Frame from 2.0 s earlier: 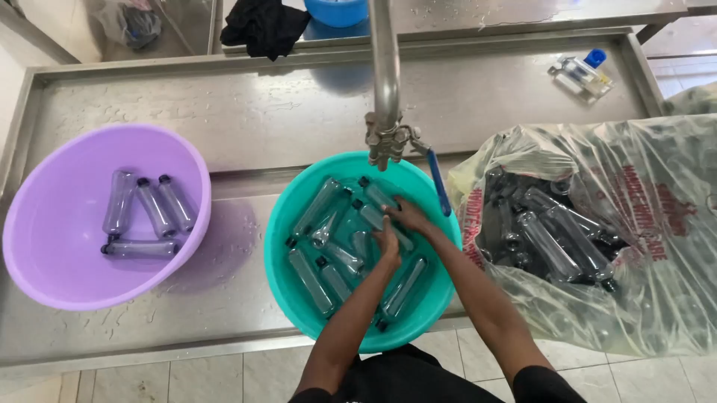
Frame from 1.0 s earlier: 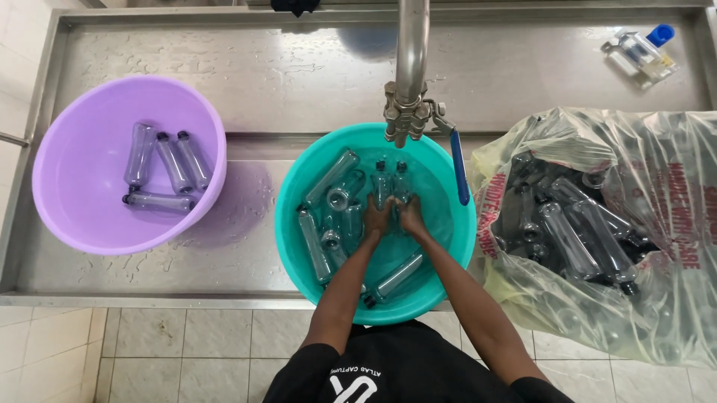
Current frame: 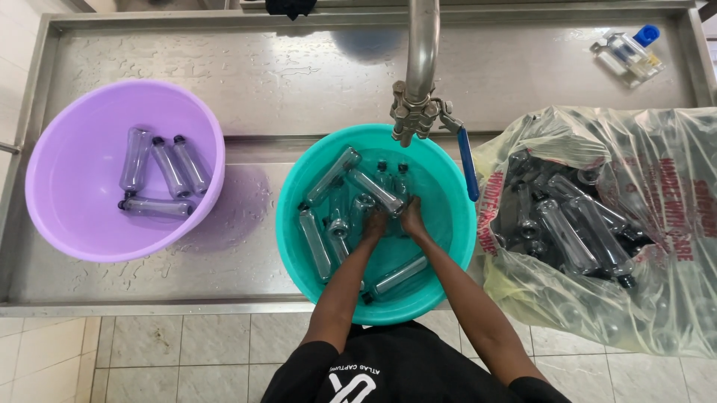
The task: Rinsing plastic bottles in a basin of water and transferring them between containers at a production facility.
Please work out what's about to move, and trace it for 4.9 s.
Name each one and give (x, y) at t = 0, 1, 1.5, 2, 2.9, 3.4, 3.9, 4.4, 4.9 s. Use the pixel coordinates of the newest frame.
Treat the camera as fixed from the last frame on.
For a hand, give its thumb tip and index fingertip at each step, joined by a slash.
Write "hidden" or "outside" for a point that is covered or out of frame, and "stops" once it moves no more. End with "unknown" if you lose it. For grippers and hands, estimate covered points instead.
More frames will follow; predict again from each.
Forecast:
clear plastic bottle with black neck: (382, 198) (388, 193) (387, 210) (364, 252) (364, 252) (363, 254) (360, 262) (361, 252) (371, 252)
clear plastic bottle with black neck: (403, 196) (405, 195) (411, 211) (402, 250) (397, 249) (394, 256) (393, 256) (405, 251) (434, 248)
left hand: (384, 216)/(383, 208) (401, 200)/(387, 190) (378, 195)/(379, 202) (379, 233)/(381, 242) (374, 228)/(381, 238) (372, 227)/(378, 238) (371, 233)/(379, 242) (359, 228)/(373, 231) (363, 231)/(378, 232)
right hand: (401, 205)/(408, 196) (397, 198)/(413, 193) (411, 198)/(409, 202) (397, 227)/(394, 229) (395, 226)/(390, 240) (390, 235)/(384, 247) (383, 237)/(380, 249) (404, 232)/(393, 239) (434, 226)/(408, 245)

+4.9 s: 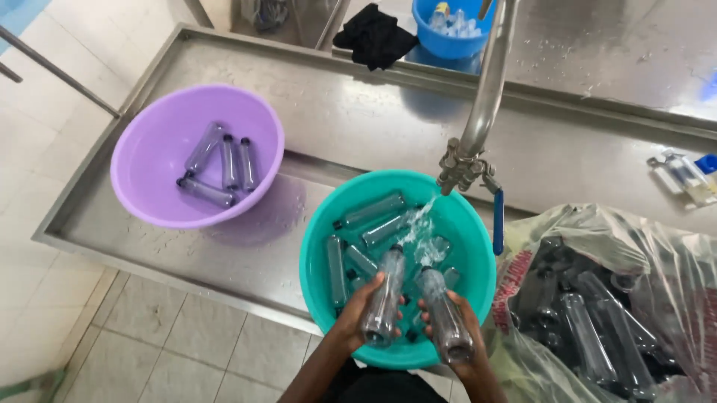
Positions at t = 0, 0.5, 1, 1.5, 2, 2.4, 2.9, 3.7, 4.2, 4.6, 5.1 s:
clear plastic bottle with black neck: (383, 297) (380, 308) (324, 302) (260, 266) (197, 151) (228, 190) stops
clear plastic bottle with black neck: (445, 313) (437, 316) (412, 310) (276, 282) (177, 167) (197, 173) stops
clear plastic bottle with black neck: hidden hidden hidden (429, 297) (429, 297) (429, 297) (431, 272) (408, 275) (405, 279) (405, 277) (409, 274)
left hand: (381, 275)/(394, 282) (364, 281)/(403, 296) (324, 275)/(358, 292) (272, 241)/(305, 259) (221, 166)/(192, 160) (354, 269)/(365, 267) (394, 269)/(383, 270) (399, 276)/(383, 260) (387, 275)/(382, 260) (399, 278)/(383, 259) (399, 275)/(387, 263)
right hand: (450, 292)/(419, 304) (446, 292)/(403, 294) (423, 295)/(391, 295) (334, 281)/(350, 278) (393, 312)/(417, 308) (432, 301)/(420, 279) (417, 281)/(435, 273) (398, 270)/(418, 276) (395, 265)/(419, 275) (395, 266)/(415, 276) (396, 269)/(410, 280)

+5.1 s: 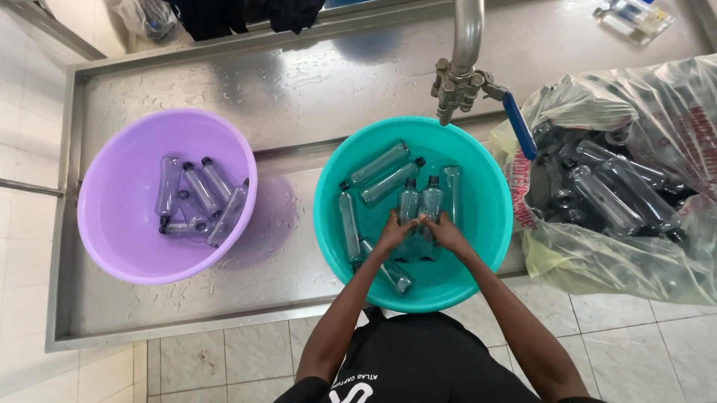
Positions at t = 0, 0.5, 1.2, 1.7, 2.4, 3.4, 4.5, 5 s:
clear plastic bottle with black neck: (408, 213) (397, 228) (394, 236) (402, 250) (397, 248) (397, 239) (350, 265) (344, 235)
clear plastic bottle with black neck: (430, 213) (427, 234) (426, 233) (432, 241) (425, 248) (432, 247) (389, 283) (388, 243)
clear plastic bottle with black neck: (391, 181) (391, 181) (391, 181) (391, 181) (391, 181) (391, 181) (405, 172) (397, 192)
left hand: (422, 218)/(404, 212) (411, 217)/(411, 219) (402, 226)/(406, 235) (409, 240)/(413, 250) (401, 230)/(409, 240) (402, 218)/(412, 231) (337, 235)/(386, 245) (329, 215)/(367, 217)
right hand: (416, 213)/(431, 218) (414, 217)/(422, 206) (427, 220)/(426, 212) (438, 228)/(432, 226) (428, 228)/(422, 236) (442, 232)/(429, 236) (414, 154)/(419, 167) (431, 203)/(416, 216)

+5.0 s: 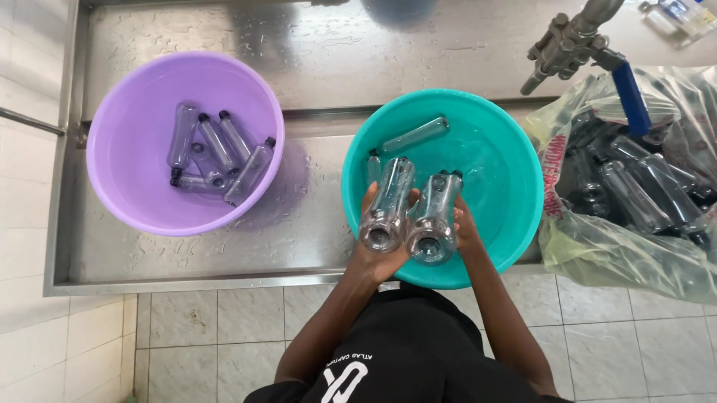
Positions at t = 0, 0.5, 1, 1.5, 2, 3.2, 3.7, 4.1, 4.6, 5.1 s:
clear plastic bottle with black neck: (388, 205) (331, 179) (194, 130) (201, 108) stops
clear plastic bottle with black neck: (435, 218) (369, 187) (192, 153) (180, 149) stops
clear plastic bottle with black neck: (420, 171) (406, 189) (423, 189) (440, 194) (433, 186) (427, 183) (433, 176) (453, 176) (453, 200) (445, 226)
clear plastic bottle with black neck: (538, 200) (538, 200) (436, 151) (474, 154) (488, 168) (490, 170) (552, 167) outside outside outside
left hand: (374, 183)/(416, 189) (299, 163)/(335, 158) (232, 131)/(194, 144) (451, 180)/(426, 179) (440, 179)/(416, 168) (431, 177)/(407, 165) (437, 170)/(410, 158) (443, 164)/(431, 170) (442, 180)/(438, 187) (429, 195)/(434, 212)
right hand: (457, 185)/(439, 196) (412, 169)/(421, 175) (428, 169)/(440, 174) (452, 179)/(470, 176) (449, 179)/(459, 180) (432, 182)/(446, 182) (433, 176)/(445, 177) (470, 178)/(453, 165) (451, 189)/(438, 201) (460, 195)/(445, 206)

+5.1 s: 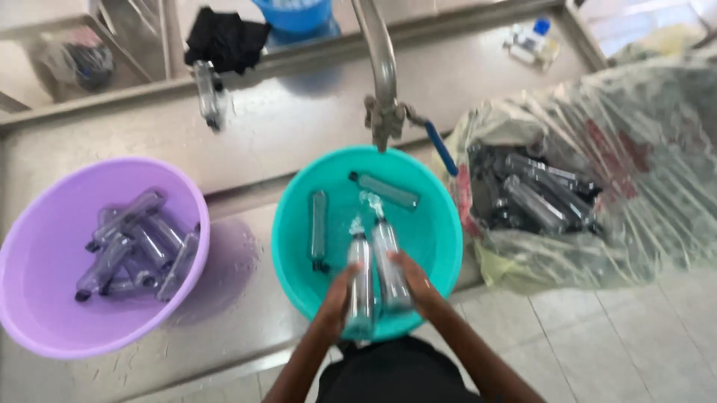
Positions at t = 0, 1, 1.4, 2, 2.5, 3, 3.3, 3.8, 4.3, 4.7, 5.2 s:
clear plastic bottle with black neck: (358, 285) (350, 285) (344, 286) (343, 283) (331, 275) (319, 285) (248, 289) (89, 260) (85, 270) (80, 233) (80, 233)
clear plastic bottle with black neck: (391, 265) (376, 259) (397, 276) (393, 268) (388, 273) (384, 282) (329, 273) (123, 262) (140, 203) stops
clear plastic bottle with black neck: (371, 295) (371, 295) (371, 295) (371, 295) (371, 295) (371, 295) (371, 295) (371, 295) (371, 295) (350, 227) (350, 230)
clear plastic bottle with black neck: (387, 190) (387, 190) (387, 190) (387, 190) (387, 190) (412, 203) (405, 219) (373, 269) (388, 249) (386, 236) (373, 233)
left hand: (360, 249)/(369, 264) (361, 260)/(368, 272) (355, 262)/(364, 273) (354, 263)/(367, 277) (329, 254)/(363, 255) (322, 261)/(361, 255) (259, 263)/(300, 246) (69, 251)/(91, 243) (106, 254)/(79, 261) (358, 228)/(339, 222) (362, 226)/(338, 214)
right hand: (385, 244)/(377, 256) (378, 246)/(374, 260) (386, 254)/(381, 272) (392, 250)/(377, 270) (387, 250)/(375, 255) (393, 218)/(408, 222) (382, 220)/(406, 194) (332, 291)/(331, 262) (350, 266)/(355, 235) (354, 248)/(363, 221) (360, 241)/(364, 216)

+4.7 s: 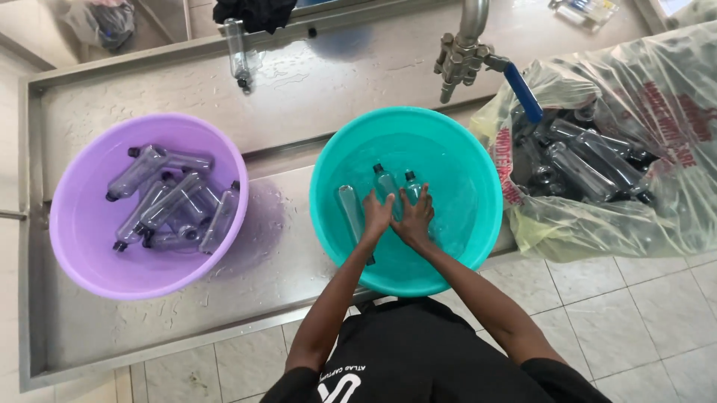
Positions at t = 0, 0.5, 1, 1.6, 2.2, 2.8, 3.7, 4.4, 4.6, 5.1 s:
clear plastic bottle with black neck: (388, 193) (384, 198) (383, 199) (385, 204) (385, 202) (386, 204) (385, 204) (386, 208) (391, 216) (385, 221)
clear plastic bottle with black neck: (417, 205) (411, 198) (412, 194) (413, 193) (412, 193) (412, 194) (412, 193) (415, 198) (427, 200) (432, 204)
left hand: (395, 195)/(374, 188) (396, 194)/(371, 181) (397, 191)/(374, 180) (397, 195)/(371, 187) (396, 194)/(373, 182) (396, 194)/(372, 184) (396, 194)/(373, 183) (395, 190)/(385, 195) (395, 190)/(395, 202) (390, 202)/(394, 211)
right hand: (388, 215)/(399, 188) (394, 209)/(399, 183) (394, 203)/(415, 176) (396, 202)/(415, 176) (395, 203)/(415, 177) (397, 203)/(417, 177) (397, 201)/(416, 176) (393, 196)/(409, 183) (405, 193)/(408, 195) (409, 203)/(407, 204)

